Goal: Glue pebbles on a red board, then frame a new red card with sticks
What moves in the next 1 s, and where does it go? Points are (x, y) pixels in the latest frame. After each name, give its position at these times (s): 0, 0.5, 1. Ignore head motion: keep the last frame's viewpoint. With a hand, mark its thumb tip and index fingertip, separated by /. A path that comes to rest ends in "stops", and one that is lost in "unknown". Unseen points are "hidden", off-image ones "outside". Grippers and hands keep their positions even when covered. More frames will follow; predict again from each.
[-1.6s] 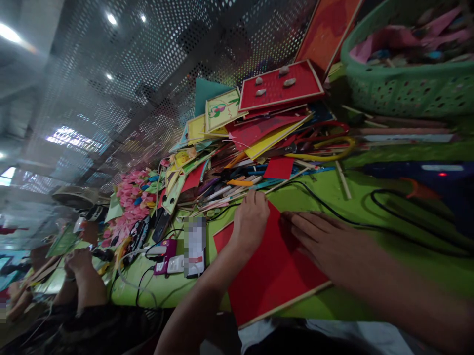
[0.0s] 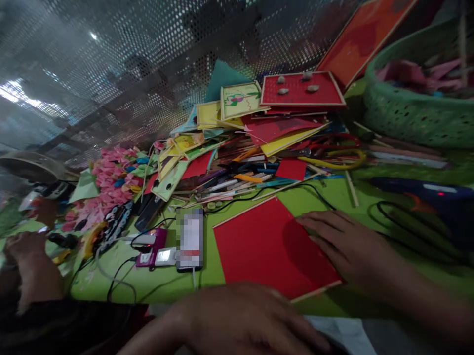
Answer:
left hand: outside (280, 289)/(286, 256) (309, 321)/(304, 259)
right hand: (314, 235)/(296, 224) (311, 224)/(311, 226) (278, 204)/(282, 203)

